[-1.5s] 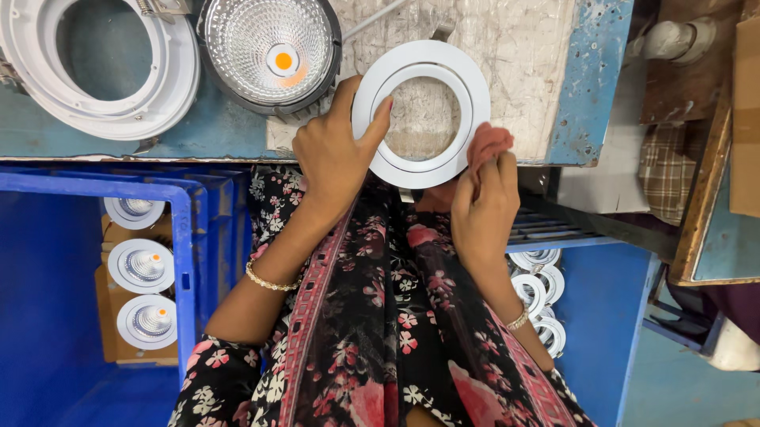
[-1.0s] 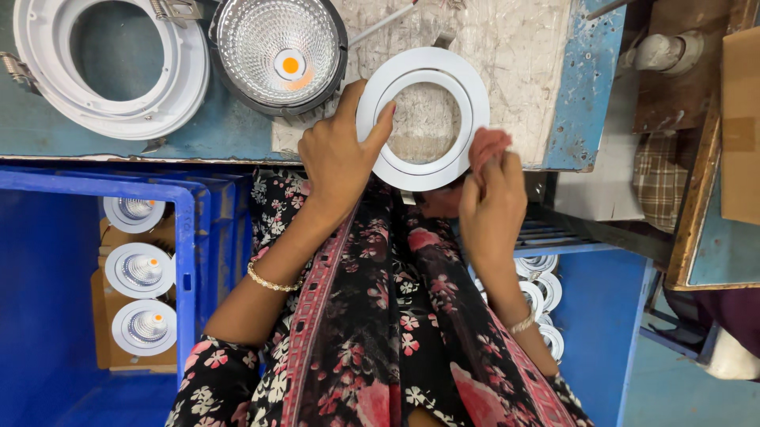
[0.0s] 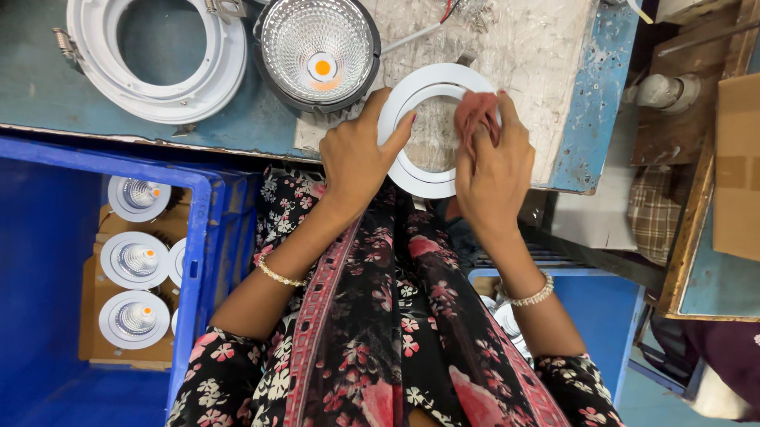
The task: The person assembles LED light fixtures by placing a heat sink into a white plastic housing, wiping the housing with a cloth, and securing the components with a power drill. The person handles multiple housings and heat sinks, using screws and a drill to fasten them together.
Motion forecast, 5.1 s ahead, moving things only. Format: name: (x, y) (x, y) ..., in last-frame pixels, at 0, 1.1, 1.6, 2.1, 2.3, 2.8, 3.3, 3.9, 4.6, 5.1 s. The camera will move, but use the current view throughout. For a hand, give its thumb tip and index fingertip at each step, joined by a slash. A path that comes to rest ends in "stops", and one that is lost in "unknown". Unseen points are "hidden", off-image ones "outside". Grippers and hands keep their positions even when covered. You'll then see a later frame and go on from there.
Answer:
reddish wiping cloth: (476, 116) (469, 110) (475, 98) (472, 86) (489, 105) (480, 92) (494, 96) (467, 196) (468, 184) (471, 177)
right hand: (466, 153)/(473, 125) (461, 148)/(468, 117) (450, 135)/(473, 101) (451, 130)/(465, 93) (460, 136)/(485, 101) (465, 131)/(478, 96) (476, 137)/(490, 108) (459, 218)/(464, 206) (442, 202)/(464, 194) (449, 195)/(468, 186)

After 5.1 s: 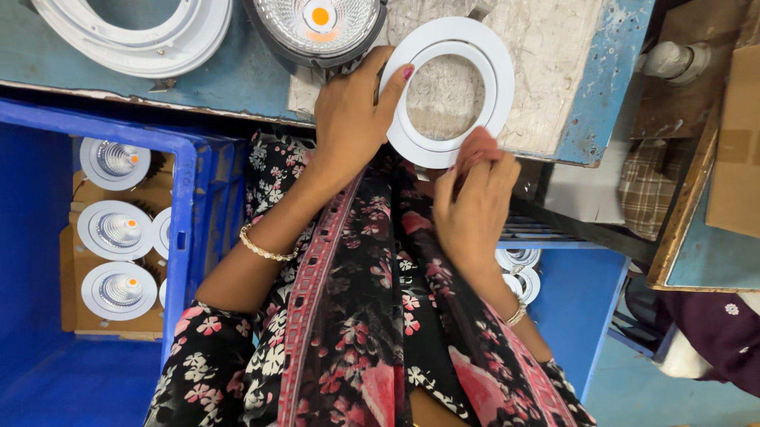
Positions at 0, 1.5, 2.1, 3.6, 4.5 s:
white plastic ring housing: (446, 93) (453, 92) (501, 112) (447, 96) (446, 97)
black finned heat sink with LED reflector: (316, 12) (316, 12) (316, 12) (466, 106) (460, 100)
left hand: (409, 65)/(403, 53) (416, 82)/(404, 54) (395, 105)/outside (419, 164)/(407, 34) (417, 164)/(417, 41)
right hand: (453, 169)/(474, 160) outside (557, 158)/(565, 147) (446, 160)/(456, 62) (441, 161)/(435, 60)

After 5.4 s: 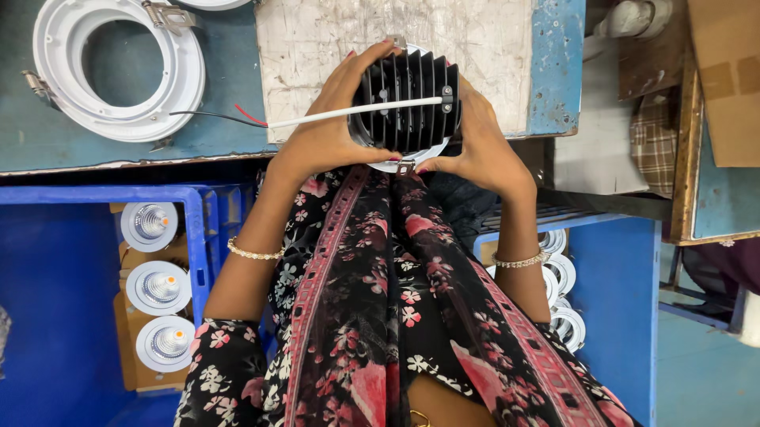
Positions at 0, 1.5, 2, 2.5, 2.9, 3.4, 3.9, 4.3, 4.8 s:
white plastic ring housing: (401, 111) (393, 114) (392, 114) (396, 114) (395, 115) (393, 114) (395, 123) (395, 130) (391, 134)
black finned heat sink with LED reflector: (405, 103) (402, 106) (403, 108) (403, 110) (403, 111) (399, 113) (404, 129) (402, 134) (398, 141)
left hand: (399, 161)/(388, 43) (364, 153)/(372, 50) (369, 161)/(376, 58) (383, 172)/(361, 50) (382, 174)/(360, 49) (369, 177)/(348, 52) (366, 166)/(342, 67) stops
right hand: (416, 173)/(452, 68) (450, 138)/(449, 98) (438, 152)/(445, 95) (391, 164)/(452, 66) (391, 163)/(448, 67) (408, 192)/(469, 68) (428, 179)/(464, 91) (427, 182)/(457, 102) (437, 181)/(460, 98)

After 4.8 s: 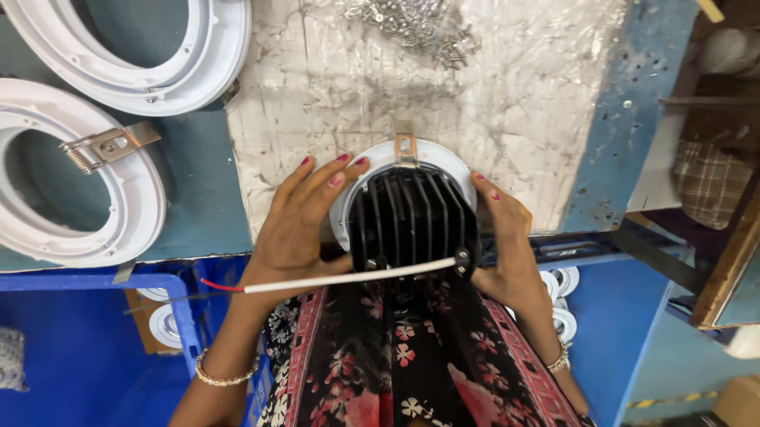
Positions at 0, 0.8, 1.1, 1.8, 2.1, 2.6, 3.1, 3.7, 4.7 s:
white plastic ring housing: (404, 202) (398, 194) (408, 179) (403, 174) (403, 174) (403, 174) (403, 174) (403, 174) (406, 189)
black finned heat sink with LED reflector: (412, 228) (415, 225) (415, 225) (415, 225) (415, 225) (415, 225) (415, 225) (415, 225) (428, 206)
left hand: (367, 255)/(349, 170) (478, 170)/(455, 131) (480, 21)/outside (563, 305)/(571, 274) (475, 339)/(473, 325) (450, 288)/(445, 272) (454, 290)/(445, 275) (445, 297)/(437, 276) (419, 238)/(450, 197)
right hand: (452, 256)/(491, 185) (441, 263)/(509, 196) (450, 245)/(525, 181) outside outside outside outside outside outside/(604, 291)

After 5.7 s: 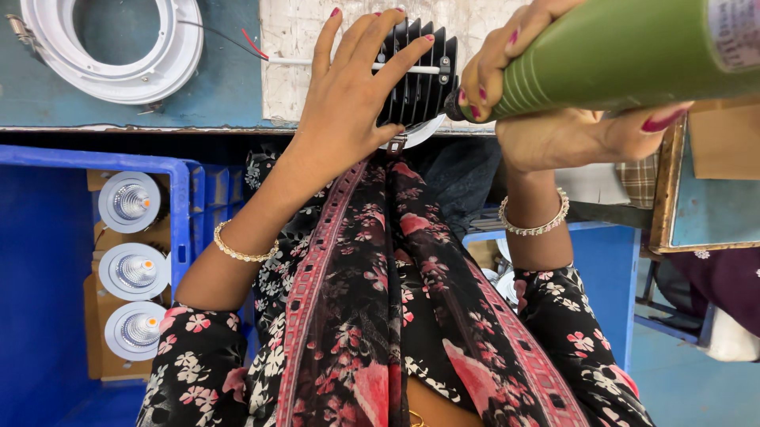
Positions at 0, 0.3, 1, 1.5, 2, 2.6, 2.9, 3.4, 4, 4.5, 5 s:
white plastic ring housing: (391, 94) (391, 90) (373, 73) stops
black finned heat sink with LED reflector: (408, 75) (408, 70) (391, 61) stops
green electric screwdriver: (612, 57) (624, 39) outside (734, 102) (713, 62) (720, 39) (712, 41) (687, 96) (615, 126) (600, 115) (607, 80)
small metal screw: hidden hidden hidden hidden hidden hidden hidden hidden (376, 140) (371, 127) (375, 121)
left hand: (402, 130)/(425, 40) (401, 126)/(429, 30) outside outside outside outside outside outside (355, 133)/(367, 129) (355, 129)/(367, 131) (362, 128)/(370, 102)
right hand: (699, 134)/(520, 58) (712, 114)/(542, 55) outside/(710, 77) outside/(644, 86) outside/(651, 51) outside/(612, 70) outside/(623, 67) outside/(659, 79) outside/(680, 144) outside/(652, 133) outside/(672, 78)

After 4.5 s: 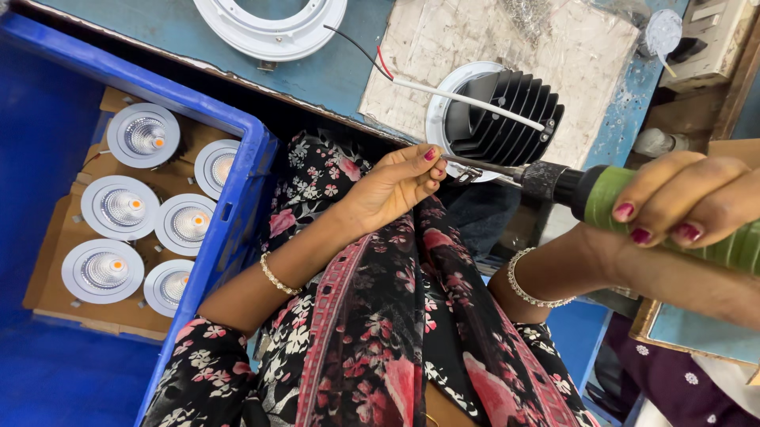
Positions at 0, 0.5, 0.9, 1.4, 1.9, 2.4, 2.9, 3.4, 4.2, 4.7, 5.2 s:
green electric screwdriver: (665, 211) (669, 186) (648, 133) (644, 105) (639, 97) (627, 101) (719, 148) outside outside outside (738, 225)
left hand: (429, 154)/(438, 159) (439, 155)/(449, 135) (459, 179)/(460, 55) (460, 178)/(478, 61) (461, 179)/(477, 64) (460, 180)/(479, 63) (440, 166)/(431, 126) (537, 7)/outside outside (538, 171)/(537, 157) (492, 181)/(500, 154)
right hand: outside/(705, 238) outside/(725, 201) outside/(691, 94) (751, 200)/(637, 78) (716, 149)/(616, 73) (732, 188)/(597, 95) outside outside outside outside outside

